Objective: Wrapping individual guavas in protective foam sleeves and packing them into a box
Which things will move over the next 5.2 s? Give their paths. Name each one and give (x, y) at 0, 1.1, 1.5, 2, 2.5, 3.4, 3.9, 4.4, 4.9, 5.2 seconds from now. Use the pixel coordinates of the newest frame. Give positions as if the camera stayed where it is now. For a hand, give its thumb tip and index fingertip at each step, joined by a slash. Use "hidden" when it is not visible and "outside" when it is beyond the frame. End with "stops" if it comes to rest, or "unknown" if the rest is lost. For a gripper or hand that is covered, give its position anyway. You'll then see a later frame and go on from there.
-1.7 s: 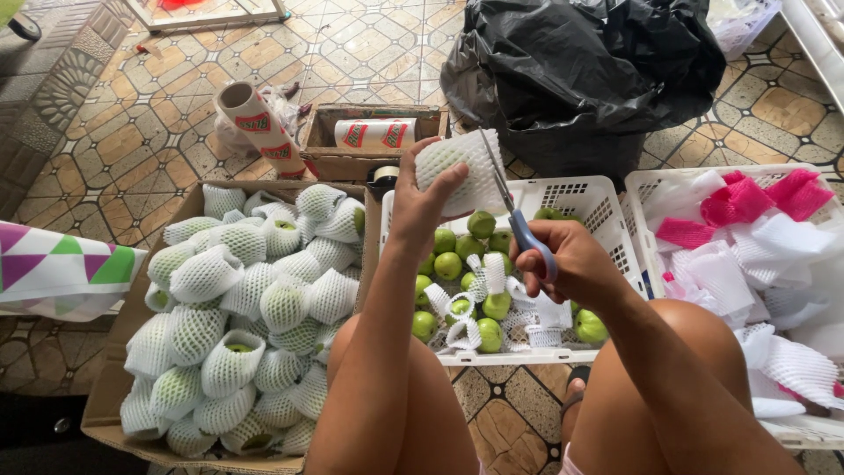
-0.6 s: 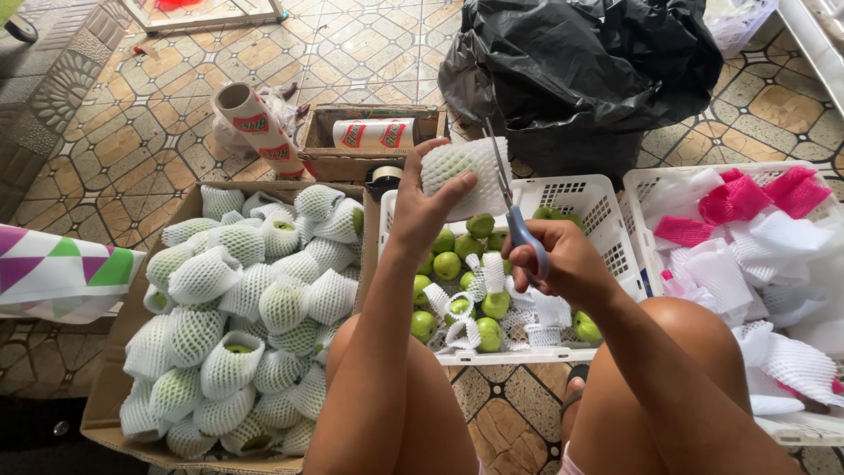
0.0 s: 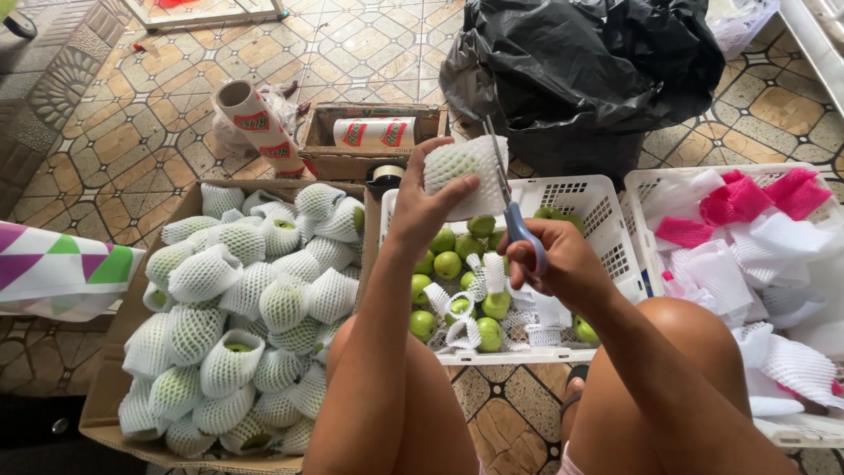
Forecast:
guava in white foam net sleeve: (464, 177) (466, 187) (403, 159) (423, 158) (450, 168) (449, 178) (449, 180) (444, 180) (454, 187) (451, 185)
blue-handled scissors: (510, 208) (515, 211) (519, 210) (490, 243) (499, 231) stops
left hand: (477, 177)/(450, 135) (480, 188)/(453, 147) (360, 138)/(399, 156) (405, 145)/(398, 148) (473, 169)/(421, 130) (457, 163)/(423, 145) (453, 161)/(428, 153) (439, 159)/(425, 158) (455, 168)/(439, 164) (448, 164)/(435, 162)
right hand: (509, 246)/(505, 251) (543, 237)/(490, 259) (526, 248)/(499, 252) (479, 289)/(489, 288) (493, 247)/(495, 277) (492, 251)/(501, 275) (493, 255)/(503, 273) (490, 263)/(509, 279) (496, 257)/(497, 280) (487, 263)/(498, 286)

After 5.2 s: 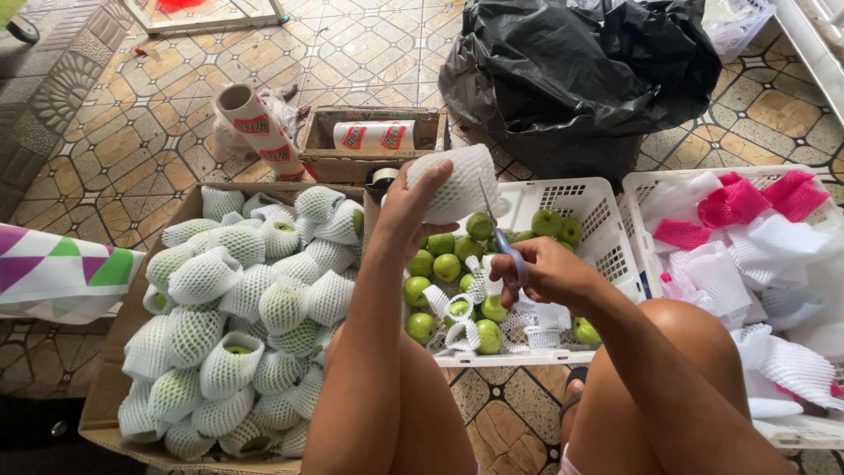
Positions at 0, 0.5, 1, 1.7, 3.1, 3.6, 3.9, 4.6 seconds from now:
guava in white foam net sleeve: (451, 183) (451, 183) (452, 180) (420, 154) (457, 171) stops
blue-handled scissors: (498, 234) (500, 230) (504, 229) (504, 234) (507, 221) stops
left hand: (448, 162)/(435, 160) (446, 160)/(435, 160) (434, 156)/(433, 158) (385, 139)/(412, 156) (453, 157)/(438, 149) (443, 151)/(435, 149) (442, 151)/(437, 152) (426, 142)/(449, 171)
right hand: (487, 261)/(498, 284) (486, 260)/(499, 280) (492, 261)/(511, 277) (502, 283)/(504, 279) (504, 241)/(504, 271) (503, 245)/(511, 267) stops

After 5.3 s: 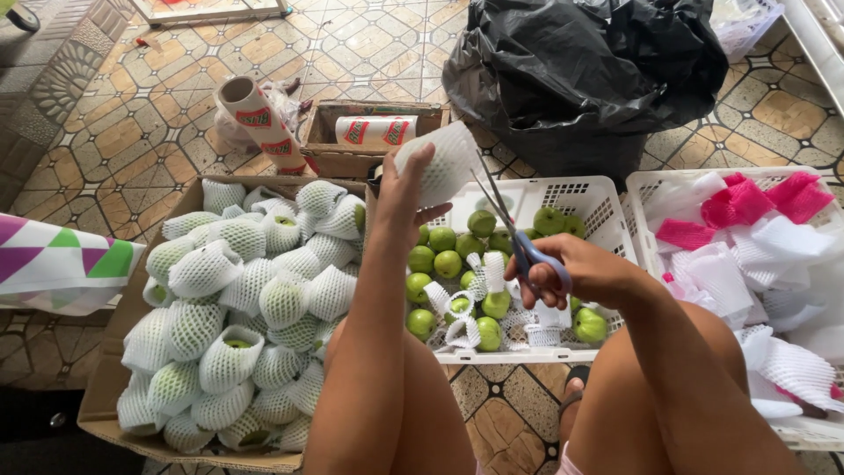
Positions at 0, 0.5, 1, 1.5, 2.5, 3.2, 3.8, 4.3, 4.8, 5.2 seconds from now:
guava in white foam net sleeve: (438, 165) (464, 176) (458, 171) (463, 175) (450, 168) (324, 176) (321, 176) (410, 162) (438, 152) (452, 155)
blue-handled scissors: (513, 231) (517, 216) (513, 213) (514, 213) (497, 214) (412, 209) (402, 216) (463, 221) (485, 208) (560, 180)
left hand: (431, 143)/(414, 145) (475, 162)/(449, 143) (472, 162)/(445, 138) (481, 172)/(453, 139) (390, 150)/(462, 147) (263, 183)/(322, 158) (259, 189)/(319, 150) (349, 142)/(398, 139) (388, 139)/(430, 140) (408, 145)/(446, 142)
right hand: (528, 276)/(521, 287) (519, 256)/(513, 262) (511, 250)/(512, 259) (517, 248)/(509, 256) (517, 264)/(507, 257) (550, 251)/(532, 239) (459, 359)/(409, 414) (485, 235)/(471, 232) (499, 238)/(475, 219) (582, 218)/(542, 218)

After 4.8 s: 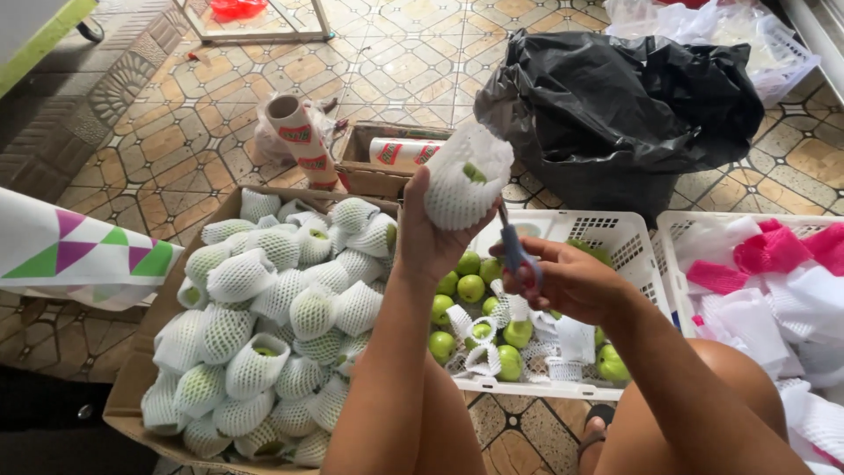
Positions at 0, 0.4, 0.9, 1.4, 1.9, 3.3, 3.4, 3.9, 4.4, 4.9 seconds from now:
guava in white foam net sleeve: (467, 177) (481, 180) (473, 185) (472, 188) (484, 195) (487, 200) (486, 200) (486, 201) (490, 206) (493, 207)
blue-handled scissors: (509, 235) (589, 215) (587, 252) (549, 255) (540, 242) (543, 248) (541, 247) (542, 243) stops
left hand: (419, 161)/(460, 164) (439, 169)/(475, 166) (439, 176)/(466, 177) (441, 168)/(454, 181) (461, 174)/(465, 180) (459, 169)/(474, 194) (460, 168)/(476, 192) (460, 170)/(477, 196) (469, 172)/(483, 199) (473, 174)/(489, 205)
right hand: (522, 267)/(498, 245) (611, 255)/(567, 250) (624, 291)/(586, 304) (549, 289)/(548, 301) (539, 268)/(543, 293) (551, 266)/(549, 297) (549, 266)/(547, 295) (544, 269)/(552, 288) (547, 263)/(550, 290) (544, 261)/(545, 284)

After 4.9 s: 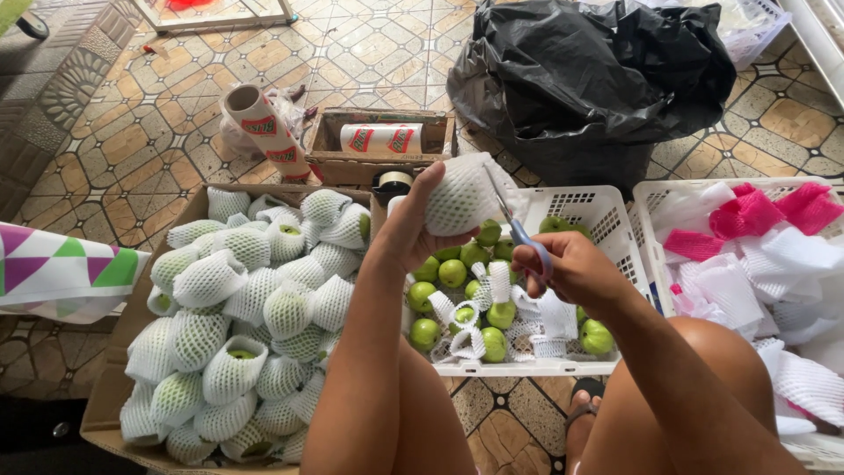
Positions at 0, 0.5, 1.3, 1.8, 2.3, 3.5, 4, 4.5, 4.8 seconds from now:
guava in white foam net sleeve: (462, 194) (454, 188) (456, 192) (445, 179) (446, 181) (440, 186) (459, 189) (460, 187) (443, 180)
blue-handled scissors: (516, 226) (510, 235) (516, 230) (520, 224) (509, 234) (498, 242) (503, 250) (505, 238) (498, 243)
left hand: (436, 161)/(458, 193) (418, 154)/(447, 182) (422, 160)/(456, 193) (435, 165)/(453, 181) (432, 163)/(433, 173) (438, 164)/(426, 165) (477, 197)/(452, 142) (469, 189)/(448, 148) (439, 166)/(428, 152)
right hand: (515, 246)/(519, 269) (516, 256)/(518, 285) (514, 253)/(528, 278) (523, 248)/(531, 274) (515, 248)/(517, 284) (511, 249)/(507, 291) (521, 240)/(498, 295) (509, 248)/(505, 284) (503, 259)/(495, 293)

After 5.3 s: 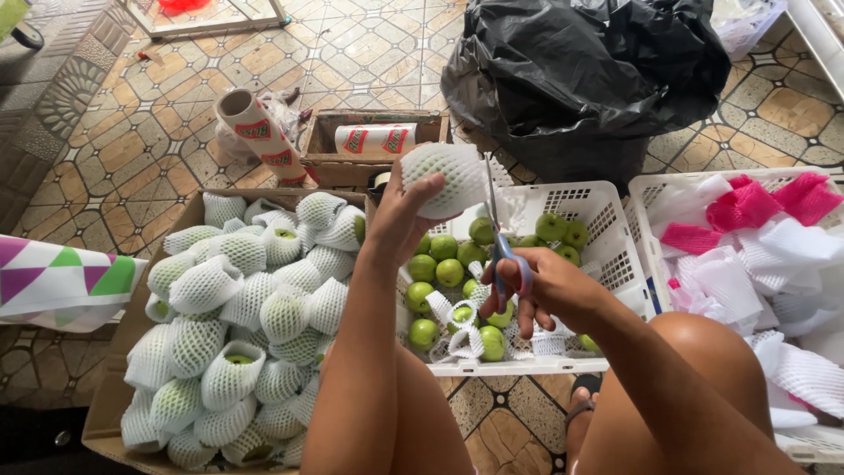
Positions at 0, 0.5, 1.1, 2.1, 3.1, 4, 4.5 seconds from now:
guava in white foam net sleeve: (442, 181) (445, 186) (440, 182) (418, 171) (445, 176) (420, 179) (431, 179)
blue-handled scissors: (497, 236) (498, 236) (495, 234) (514, 213) (540, 202) (552, 234) (517, 242)
left hand: (439, 175)/(426, 147) (443, 182)/(433, 150) (430, 172)/(424, 153) (371, 155)/(411, 174) (404, 154)/(446, 167) (391, 156)/(391, 167) (419, 161)/(404, 156)
right hand: (498, 259)/(492, 284) (494, 258)/(496, 280) (492, 257)/(498, 282) (496, 278)/(471, 243) (529, 264)/(504, 236) (587, 307)/(546, 287) (519, 298)/(522, 287)

